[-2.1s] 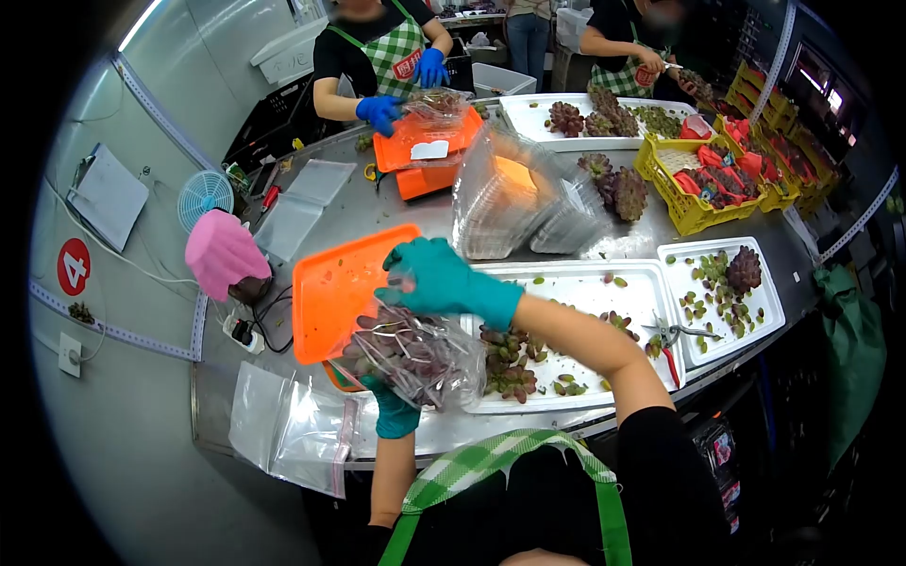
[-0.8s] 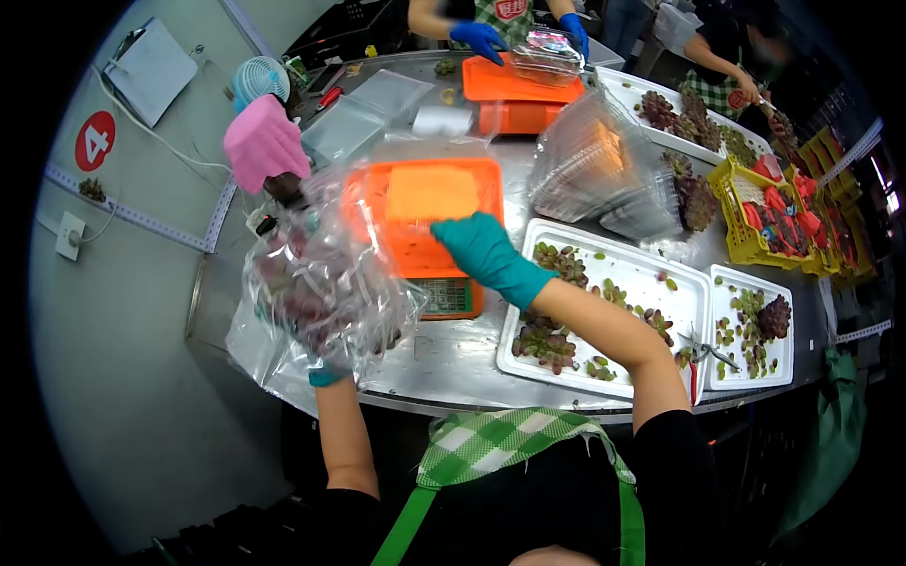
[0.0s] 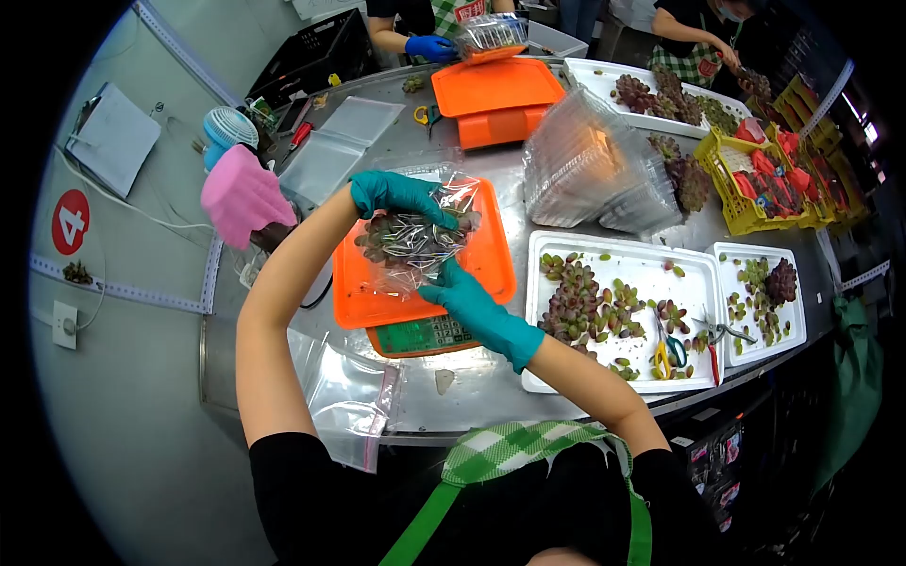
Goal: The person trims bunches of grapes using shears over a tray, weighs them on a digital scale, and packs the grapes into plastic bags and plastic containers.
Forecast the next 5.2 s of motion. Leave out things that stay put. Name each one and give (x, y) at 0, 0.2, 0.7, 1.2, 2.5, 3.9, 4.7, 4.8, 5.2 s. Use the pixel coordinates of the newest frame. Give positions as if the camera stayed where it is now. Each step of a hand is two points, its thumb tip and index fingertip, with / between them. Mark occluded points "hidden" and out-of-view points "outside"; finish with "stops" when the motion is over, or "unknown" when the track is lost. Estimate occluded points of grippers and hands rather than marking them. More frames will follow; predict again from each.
grape bunch in clear plastic bag: (415, 238) (406, 241) (413, 237) (405, 243) (423, 244) (673, 538) hidden hidden hidden
clear clamshell container with orange pad: (422, 231) (422, 231) (422, 231) (404, 233) (429, 249) (673, 538) hidden hidden hidden
left hand: (453, 226)/(459, 220) (438, 241)/(444, 214) (401, 256)/(392, 189) (378, 285)/(342, 257) (364, 293)/(371, 294) (706, 457)/(707, 444) (692, 376)/(690, 365) (689, 368)/(686, 358) (692, 331)/(687, 325)
right hand: (421, 290)/(428, 250) (440, 285)/(446, 253) (453, 259)/(457, 251) (455, 133)/(447, 160) (485, 279)/(476, 283) (668, 557)/(661, 561) (769, 331)/(783, 316) (772, 295)/(784, 282) (790, 236)/(807, 239)

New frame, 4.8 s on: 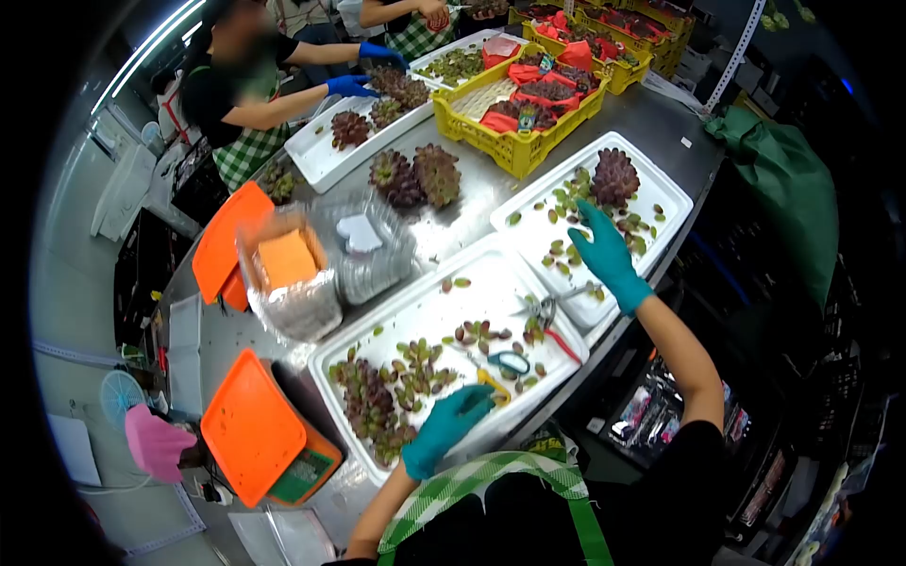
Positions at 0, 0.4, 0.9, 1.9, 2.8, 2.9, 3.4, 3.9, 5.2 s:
large purple grape bunch: (614, 178) (614, 178) (617, 181) (497, 282) (386, 318) (383, 320) (379, 327) (376, 330) (373, 337)
red-handled pruning shears: (546, 327) (546, 327) (546, 327) (546, 327) (526, 354) (510, 356) (484, 349) (485, 355) (496, 359)
left hand: (488, 406)/(489, 390) (480, 358)/(479, 348) (533, 282)/(534, 274) (494, 256)/(504, 244) (370, 328)/(380, 304) (368, 329)/(379, 307) (373, 330)/(370, 310) (374, 331)/(373, 313) (379, 335)/(374, 317)
right hand: (571, 232)/(581, 202) (582, 127)/(606, 112) (622, 154)/(614, 162) (519, 216)/(499, 244) (550, 367)/(535, 328) (532, 378)/(520, 335) (508, 374)/(500, 323) (505, 375)/(496, 332) (500, 393)/(491, 365)

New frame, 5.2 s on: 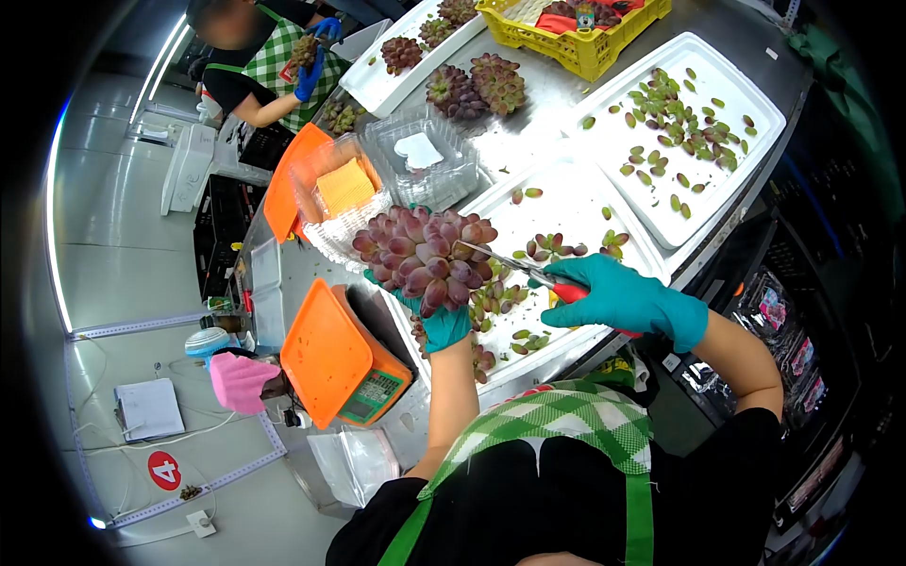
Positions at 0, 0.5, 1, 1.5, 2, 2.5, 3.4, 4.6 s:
large purple grape bunch: (426, 256) (419, 255) (423, 255) (418, 254) (418, 250) (407, 265) (411, 252) (403, 266)
red-handled pruning shears: (549, 280) (546, 268) (547, 260) (532, 262) (534, 263) (613, 220) stops
yellow and teal scissors: (555, 299) (555, 299) (555, 299) (555, 299) (555, 299) (555, 299) (541, 279) (502, 308)
left hand: (427, 254)/(424, 235) (424, 252)/(418, 235) (430, 247)/(421, 230) (433, 247)/(416, 233) (440, 246)/(418, 237) (428, 250)/(407, 242) (389, 252)/(406, 226) (377, 269)/(390, 245)
right hand: (546, 321)/(546, 287) (566, 298)/(555, 237) (570, 295)/(564, 237) (551, 290)/(540, 228) (542, 299)/(540, 246) (576, 278)/(576, 241) (546, 286)/(535, 231) (501, 323)/(499, 272)

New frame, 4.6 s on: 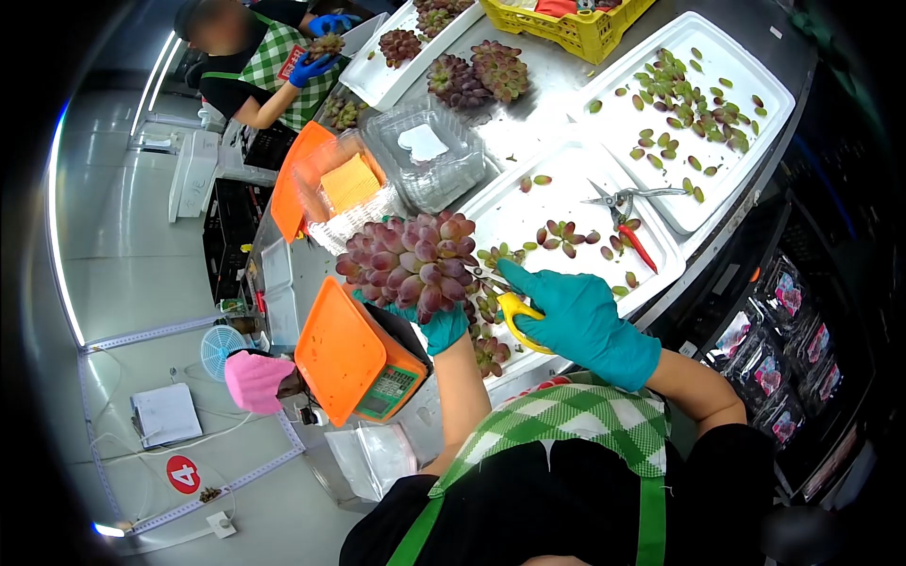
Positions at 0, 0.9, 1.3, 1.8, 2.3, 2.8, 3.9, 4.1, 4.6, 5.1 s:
large purple grape bunch: (411, 262) (421, 258) (427, 253) (420, 262) (424, 265) (428, 263) (432, 262) (433, 261) hidden hidden
yellow and teal scissors: (514, 301) (528, 292) (536, 293) (537, 307) (533, 292) (527, 284) (500, 274) (498, 273) (649, 292) (542, 285)
left hand: (385, 266)/(396, 241) (401, 258)/(412, 228) (426, 249)/(422, 226) (429, 245)/(422, 223) (423, 246)/(418, 219) (418, 247)/(416, 218) (450, 244)/(416, 217) (437, 245)/(416, 218) unknown
right hand: (513, 318)/(509, 265) (532, 303)/(527, 271) (536, 302)/(532, 275) (543, 325)/(541, 292) (561, 294)/(551, 262) (554, 281)/(532, 254) (548, 257)/(520, 226) (548, 264)/(517, 235) (650, 286)/(647, 262) (555, 307)/(538, 255)

